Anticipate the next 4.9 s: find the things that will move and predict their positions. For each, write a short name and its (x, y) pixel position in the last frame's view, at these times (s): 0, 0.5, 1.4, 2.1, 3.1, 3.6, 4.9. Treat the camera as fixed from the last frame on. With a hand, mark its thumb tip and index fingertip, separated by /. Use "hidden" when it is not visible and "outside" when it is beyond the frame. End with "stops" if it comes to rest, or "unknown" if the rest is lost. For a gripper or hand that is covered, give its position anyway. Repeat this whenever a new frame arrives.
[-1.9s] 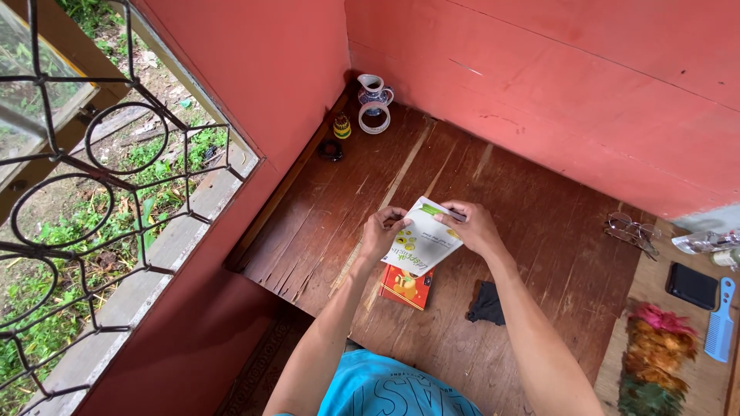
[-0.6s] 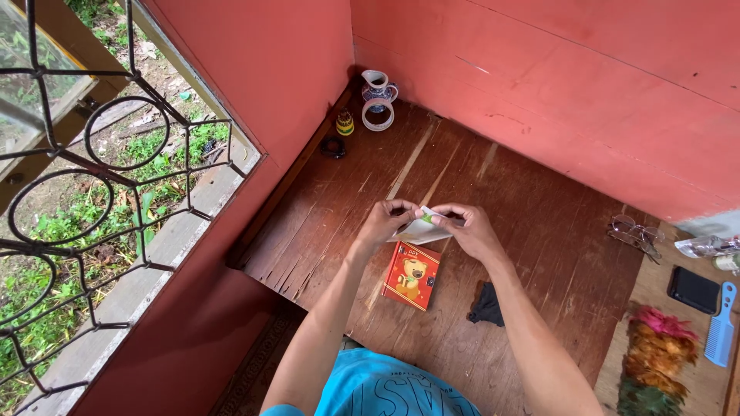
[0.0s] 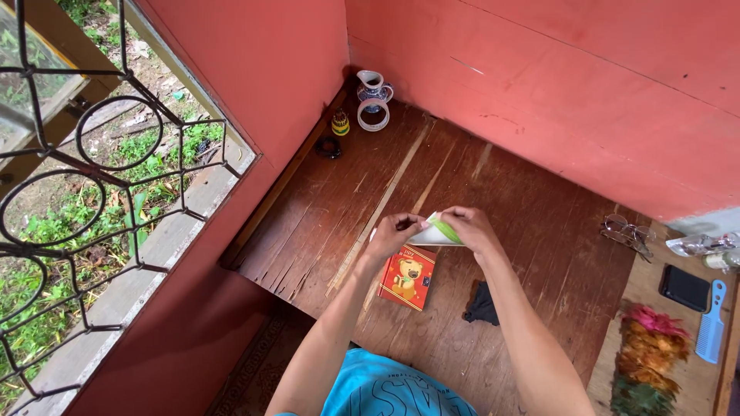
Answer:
white and green English book: (430, 233) (431, 235) (435, 236) (436, 230) (436, 227) (438, 217) (430, 204)
left hand: (424, 226)/(425, 223) (430, 218)/(430, 219) (433, 227)/(439, 209) (436, 226)/(442, 209) (433, 225)/(434, 209) (406, 211)/(398, 201) (394, 187)/(412, 194)
right hand: (441, 217)/(438, 221) (441, 213)/(439, 220) (444, 221)/(446, 205) (441, 233)/(448, 213) (438, 224)/(447, 204) (477, 193)/(474, 193) (452, 235)/(447, 230)

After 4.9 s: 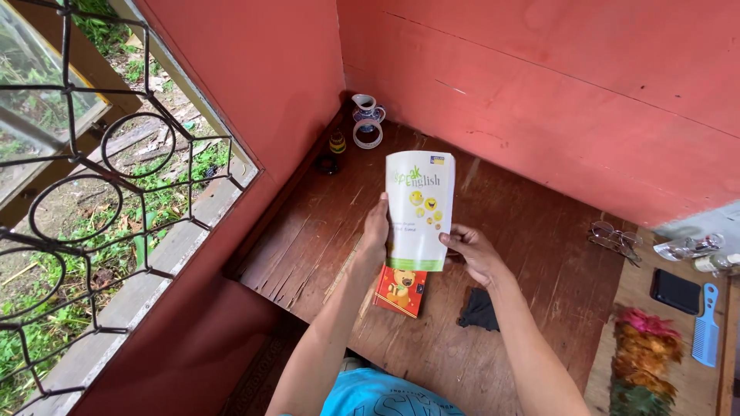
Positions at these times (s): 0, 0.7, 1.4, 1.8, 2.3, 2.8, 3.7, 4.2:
white and green English book: (419, 210) (415, 240) (411, 264) (425, 211) (428, 117) (429, 115) (431, 115) (421, 117)
left hand: (384, 196)/(402, 203) (419, 241)/(382, 219) (392, 259)/(378, 242) (400, 219)/(387, 193) (399, 136)/(398, 110) (404, 136)/(401, 109) (401, 143)/(399, 110) (399, 159)/(388, 127)
right hand: (441, 238)/(436, 234) (441, 241)/(433, 235) (438, 265)/(439, 257) (445, 221)/(450, 212) (443, 141)/(450, 133) (444, 141)/(451, 134) (443, 143)/(447, 142) (443, 154)/(452, 148)

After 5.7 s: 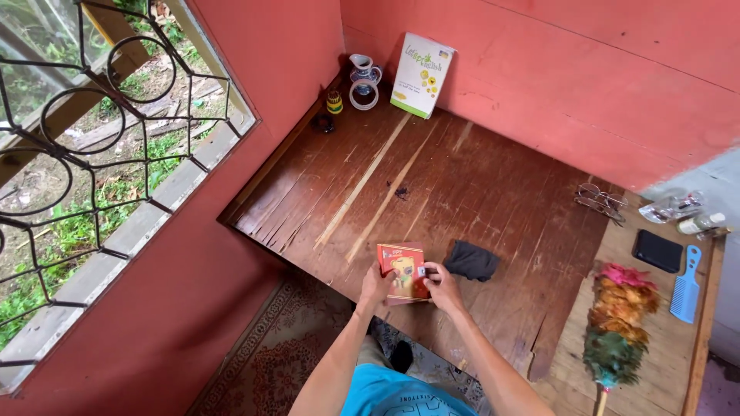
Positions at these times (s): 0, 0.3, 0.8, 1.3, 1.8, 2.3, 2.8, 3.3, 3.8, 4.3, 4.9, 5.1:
small red book with bear cover: (402, 273) (406, 246) (413, 229) (421, 266) (421, 259) (421, 259) (422, 268) (388, 192) (281, 133) (275, 117) (299, 141) (299, 133)
black cloth: (472, 261) (472, 261) (472, 261) (472, 261) (471, 259) (448, 241) (429, 249) (407, 173) (321, 127) (349, 125) (352, 142) (361, 140)
left hand: (396, 271)/(389, 265) (398, 243)/(398, 235) (402, 226)/(393, 212) (400, 266)/(394, 253) (458, 262)/(457, 233) (441, 243)/(426, 229) (414, 264)/(410, 263) (388, 195)/(390, 183) (315, 154)/(314, 132) (310, 144)/(311, 139) stops
right hand: (423, 279)/(426, 264) (434, 246)/(433, 240) (439, 233)/(435, 228) (437, 280)/(441, 268) (475, 268)/(490, 247) (455, 240)/(463, 227) (431, 253)/(440, 243) (407, 185)/(407, 162) (335, 143)/(322, 117) (345, 138)/(352, 111) (358, 136)/(355, 154) (368, 135)/(358, 145)

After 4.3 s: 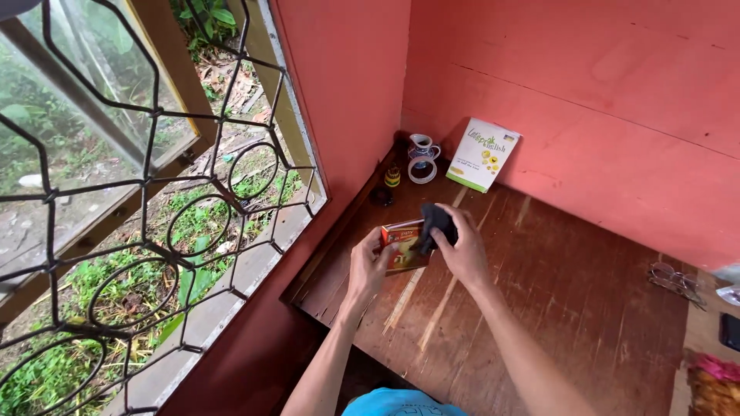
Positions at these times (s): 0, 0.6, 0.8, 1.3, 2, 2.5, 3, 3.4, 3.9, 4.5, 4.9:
small red book with bear cover: (405, 246) (413, 260) (411, 252) (392, 234) (410, 263) (414, 262) (416, 263) (431, 285) (504, 287) outside outside
black cloth: (437, 226) (431, 237) (442, 235) (429, 244) (439, 244) (442, 245) (442, 242) (440, 245) (485, 302) outside outside
left hand: (395, 244)/(394, 238) (394, 246)/(393, 235) (388, 244)/(384, 235) (373, 235)/(369, 229) (394, 251)/(395, 240) (398, 258)/(397, 249) (401, 257)/(402, 249) (412, 262)/(417, 262) (438, 270)/(443, 259) (494, 365)/(494, 344) (522, 412)/(508, 365)
right hand: (428, 235)/(435, 210) (436, 231)/(428, 246) (449, 232)/(432, 237) (427, 249)/(427, 242) (434, 253)/(440, 238) (435, 243)/(441, 234) (433, 242)/(449, 234) (435, 257)/(444, 236) (466, 306)/(478, 267) (538, 387)/(556, 347) (566, 381)/(574, 347)

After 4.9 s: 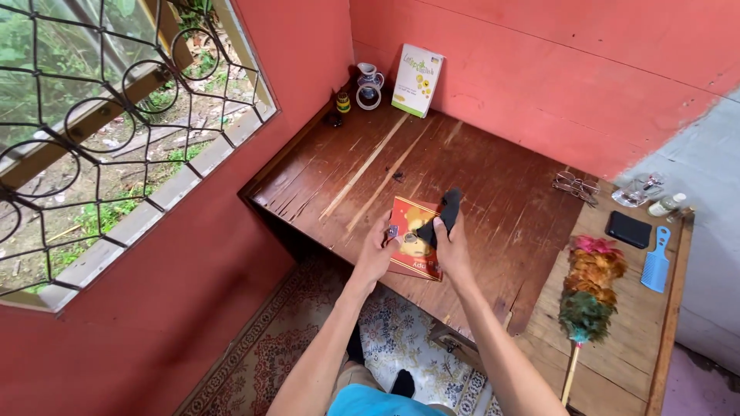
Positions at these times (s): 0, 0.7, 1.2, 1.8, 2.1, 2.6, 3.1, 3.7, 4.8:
small red book with bear cover: (413, 238) (396, 229) (400, 230) (392, 218) (388, 211) (388, 208) (388, 207) (381, 214) (396, 230)
black cloth: (443, 217) (419, 238) (428, 209) (417, 198) (422, 196) (412, 204) (425, 205) (409, 205) (428, 208)
left hand: (400, 238)/(395, 210) (389, 229)/(379, 204) (393, 227)/(378, 194) (387, 213)/(378, 194) (384, 210)/(380, 197) (384, 211)/(384, 199) (376, 210)/(371, 197) (371, 205)/(369, 196) (387, 215)/(381, 193)
right hand: (436, 218)/(450, 201) (416, 238)/(423, 218) (421, 216)/(429, 199) (418, 191)/(423, 183) (423, 196)/(421, 186) (418, 211)/(411, 197) (427, 207)/(423, 193) (406, 208)/(402, 209) (413, 203)/(429, 205)

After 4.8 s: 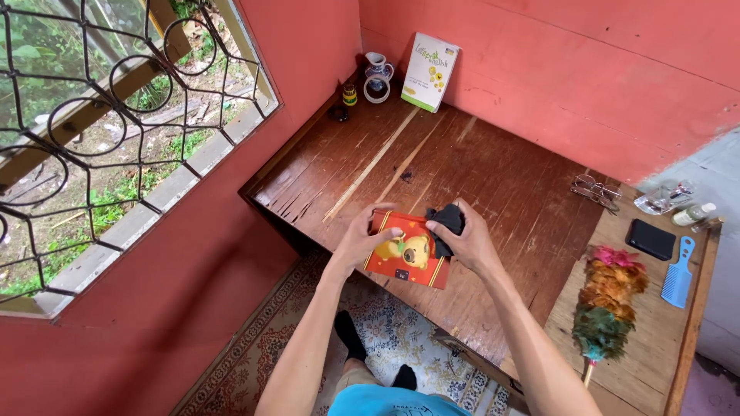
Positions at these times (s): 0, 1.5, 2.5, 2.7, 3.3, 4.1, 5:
small red book with bear cover: (409, 250) (384, 226) (415, 197) (425, 147) (426, 112) (420, 103) (420, 103)
black cloth: (445, 226) (425, 254) (442, 199) (449, 148) (447, 110) (476, 186) (494, 316)
left hand: (400, 234)/(394, 208) (362, 219)/(367, 222) (395, 184)/(391, 169) (407, 138)/(402, 125) (411, 111)/(408, 86) (438, 185)/(445, 173) (449, 290)/(457, 285)
right hand: (430, 221)/(446, 222) (419, 250)/(415, 252) (432, 191)/(438, 196) (439, 140)/(448, 143) (440, 106)/(443, 105) (476, 176)/(479, 185) (500, 301)/(505, 301)

